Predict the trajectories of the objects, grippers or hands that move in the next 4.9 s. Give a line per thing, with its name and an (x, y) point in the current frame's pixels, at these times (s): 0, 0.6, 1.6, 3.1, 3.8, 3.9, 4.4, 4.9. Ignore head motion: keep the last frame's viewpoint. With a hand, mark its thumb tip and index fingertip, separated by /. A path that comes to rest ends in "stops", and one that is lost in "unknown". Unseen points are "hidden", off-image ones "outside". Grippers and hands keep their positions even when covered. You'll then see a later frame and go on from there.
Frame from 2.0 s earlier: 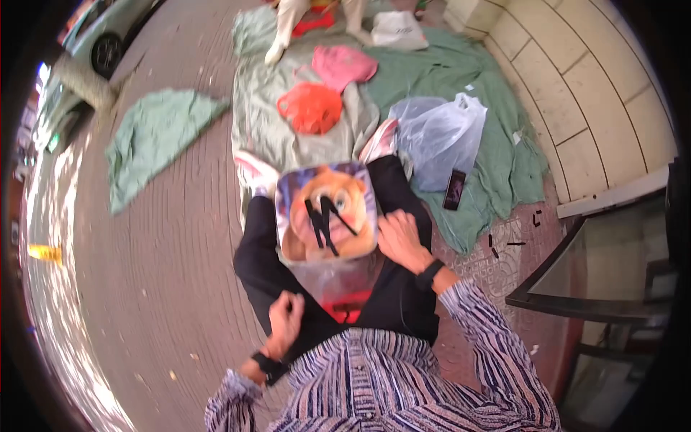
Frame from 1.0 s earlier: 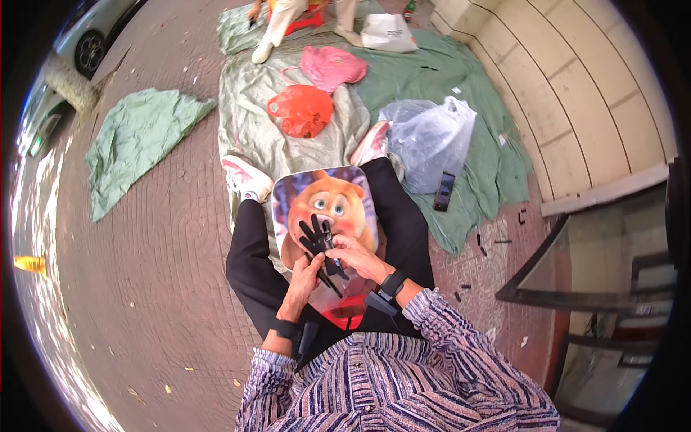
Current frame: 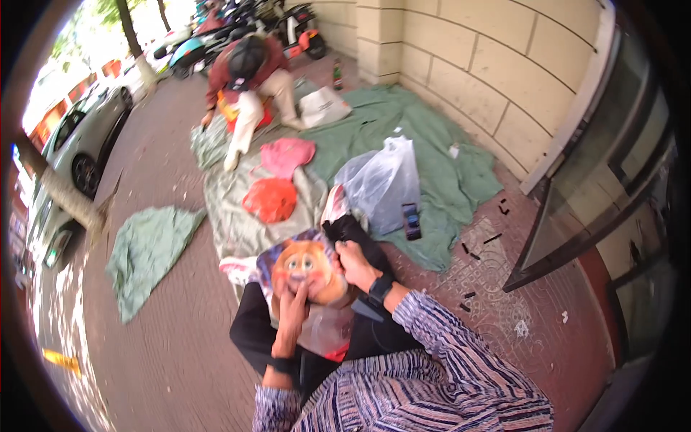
bunch of black straps: (339, 231) (414, 168) (312, 276) (338, 323) (314, 271) (326, 288) (332, 291) (316, 276)
left hand: (302, 286)/(305, 293) (271, 378)/(277, 388) (275, 369)/(283, 379) (272, 370)/(281, 377) (276, 369)/(285, 378) stops
right hand: (334, 240)/(334, 248) (387, 178)/(384, 182) (323, 286)/(321, 287) (357, 321)/(358, 319) (323, 284)/(325, 294) (329, 292)/(335, 302) (334, 293)/(341, 303) (324, 281)/(336, 297)

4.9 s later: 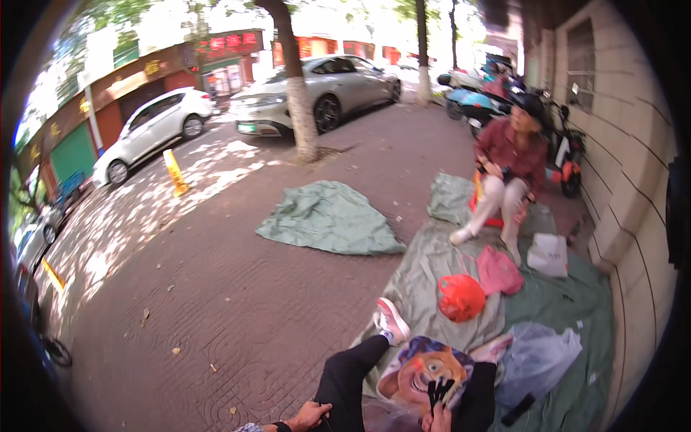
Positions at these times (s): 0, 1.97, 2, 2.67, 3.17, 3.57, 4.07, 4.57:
bunch of black straps: (438, 392) (428, 408) (427, 409) (426, 407) (426, 407) (425, 405) (420, 404) (414, 400)
black strap with tabs: hidden (460, 302) (458, 303) (341, 405) (413, 356) (445, 334) (487, 301) (468, 318)
left hand: (329, 405)/(325, 415) (451, 293)/(454, 304) (449, 294)/(453, 304) (335, 392)/(342, 398) (408, 347)/(418, 347) (201, 381)/(199, 387) (481, 284)/(492, 290) (390, 345)/(396, 355)
right hand: (440, 402)/(432, 418) (426, 419)/(417, 425) (425, 419)/(416, 425) (424, 417)/(414, 425) (422, 418)/(413, 425) (421, 417)/(412, 424) (417, 416)/(409, 423) (411, 413)/(402, 420)

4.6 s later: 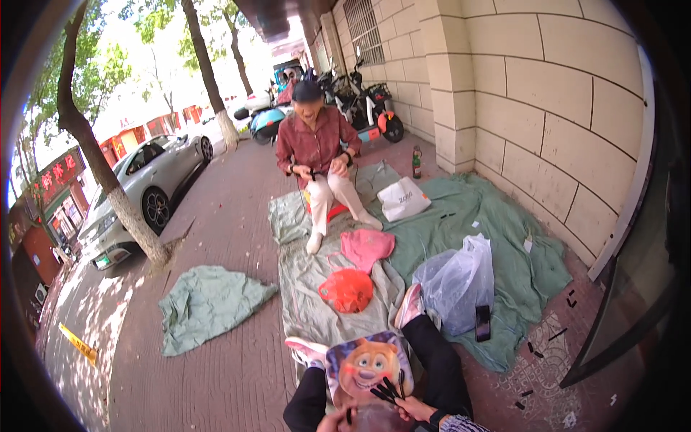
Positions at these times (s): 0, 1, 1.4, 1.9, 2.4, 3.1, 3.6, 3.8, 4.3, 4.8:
bunch of black straps: (389, 390) (400, 384) (399, 390) (400, 386) stops
black strap with tabs: (346, 312) (348, 343) (344, 317) (347, 310) (357, 320) (354, 364) (347, 287) (350, 315) (360, 407) (363, 411)
left hand: (331, 365)/(342, 368) (348, 347)/(354, 337) (343, 317)/(344, 310) (343, 307)/(347, 303) (353, 315)/(359, 311) (348, 356)/(351, 354) (342, 284)/(348, 282) (348, 312)/(355, 314) (357, 405)/(363, 402) (361, 412)/(366, 406)
right hand: (396, 400)/(396, 410) (407, 395)/(406, 406) (407, 397)/(405, 408) (407, 395)/(405, 406) (406, 397)/(405, 407) (406, 396)/(404, 406) (407, 396)/(405, 406) (407, 392)/(408, 411) (411, 392)/(410, 402) (408, 394)/(406, 404)

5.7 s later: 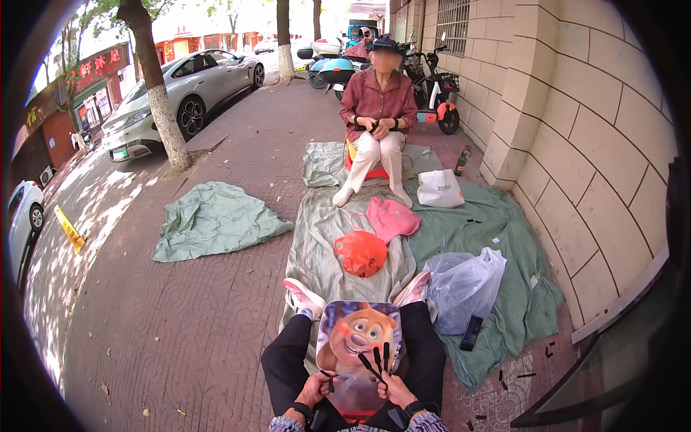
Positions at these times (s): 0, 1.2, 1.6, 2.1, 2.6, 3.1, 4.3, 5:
bunch of black straps: (377, 363) (378, 361) (378, 368) (384, 362) (470, 306) (418, 347) (389, 372) (388, 355)
right hand: (385, 372)/(379, 381) (387, 370)/(379, 378) (385, 376)/(376, 384) (392, 370)/(385, 376) (463, 316)/(460, 320) (419, 363)/(419, 373) (398, 379)/(396, 386) (396, 367)/(394, 373)

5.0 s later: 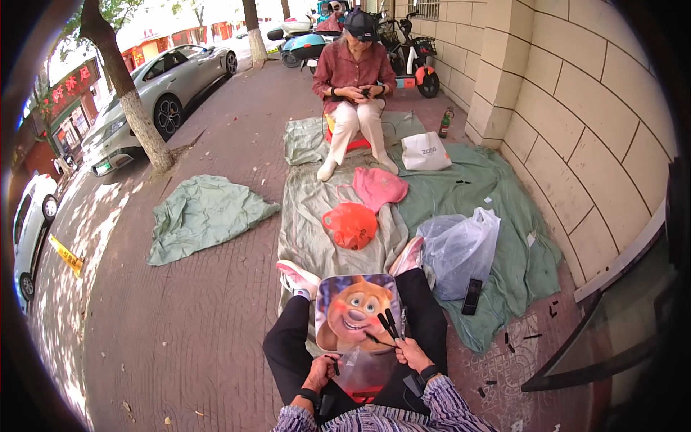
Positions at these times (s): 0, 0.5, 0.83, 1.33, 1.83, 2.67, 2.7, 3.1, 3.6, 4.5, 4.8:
bunch of black straps: (388, 328) (361, 335) (345, 350) (351, 349) (351, 345) (385, 331) (385, 330) (376, 318) (376, 324) (370, 338) (369, 338)
black strap with tabs: (335, 364) (354, 359) hidden hidden hidden (332, 365) (331, 364) (330, 362) (350, 351) (364, 390) (366, 384)
left hand: (332, 363)/(337, 357) (358, 352)/(360, 359) (354, 356)/(355, 361) (360, 357)/(359, 366) (360, 358)/(360, 362) (321, 363)/(327, 359) (321, 363)/(327, 360) (321, 360)/(326, 356) (345, 347)/(353, 342) (361, 387)/(367, 383) (360, 383)/(367, 380)
right hand: (397, 341)/(396, 347) (370, 348)/(367, 356) (358, 367)/(357, 375) (353, 373)/(357, 380) (362, 365)/(357, 374) (388, 343)/(383, 353) (388, 341)/(383, 350) (379, 333)/(375, 342) (378, 334)/(372, 340) (378, 352)/(374, 360) (378, 350)/(374, 359)

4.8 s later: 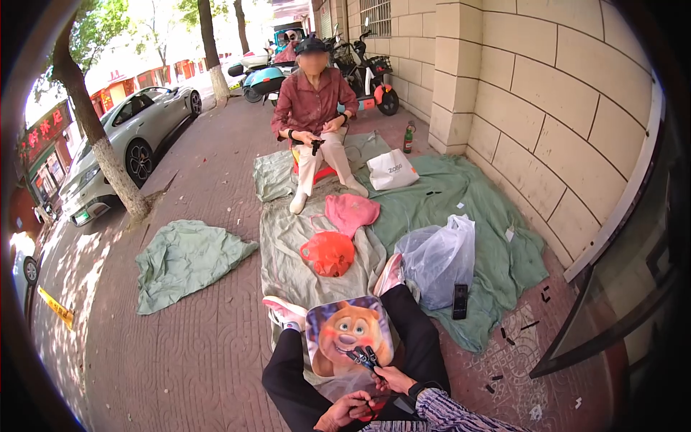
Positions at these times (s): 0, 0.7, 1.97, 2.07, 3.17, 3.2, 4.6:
bunch of black straps: (365, 359) (364, 352) (363, 346) (363, 346) (363, 346) (363, 346) (402, 308)
black strap with tabs: (369, 403) (351, 388) (365, 395) (362, 393) (349, 394) (349, 395) (349, 402)
left hand: (364, 402)/(369, 399) (346, 389)/(353, 383) (365, 397)/(367, 389) (362, 398)/(362, 388) (363, 397)/(360, 394) (363, 397)/(360, 393) (343, 398)/(338, 398)
right hand: (376, 369)/(374, 378) (373, 365)/(370, 372) (358, 392)/(356, 390) (364, 390)/(360, 382) (362, 386)/(359, 391) (361, 386)/(359, 391) (401, 317)/(398, 318)

